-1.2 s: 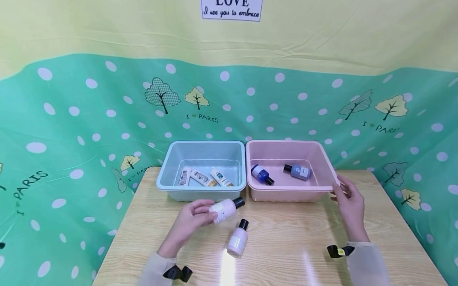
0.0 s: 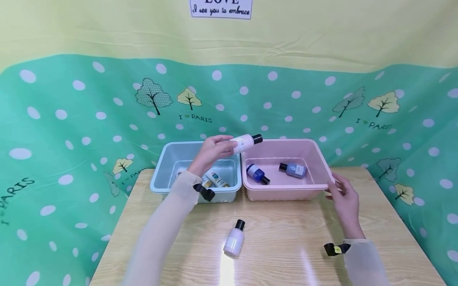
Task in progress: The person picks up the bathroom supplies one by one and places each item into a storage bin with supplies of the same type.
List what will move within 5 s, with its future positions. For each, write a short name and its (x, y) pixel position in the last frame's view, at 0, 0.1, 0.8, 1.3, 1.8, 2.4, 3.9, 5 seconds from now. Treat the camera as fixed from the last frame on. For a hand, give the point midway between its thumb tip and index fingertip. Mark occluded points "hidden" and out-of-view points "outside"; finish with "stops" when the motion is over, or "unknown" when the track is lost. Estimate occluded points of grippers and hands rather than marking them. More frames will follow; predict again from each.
pale pink bottle with black cap: (245, 142) (249, 141) (277, 140) (283, 142) (278, 173) stops
left hand: (233, 141) (237, 139) (266, 138) (274, 139) (275, 139) (261, 142) (227, 231) (233, 238)

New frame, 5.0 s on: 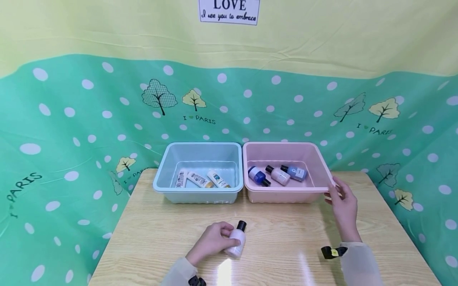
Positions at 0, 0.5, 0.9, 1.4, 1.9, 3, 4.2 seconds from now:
white bottle with black cap: (237, 240) (239, 232) (242, 226) (248, 208) (254, 176) (279, 145) (272, 183)
left hand: (234, 238) (235, 231) (238, 223) (243, 205) (250, 173) (277, 142) (275, 144)

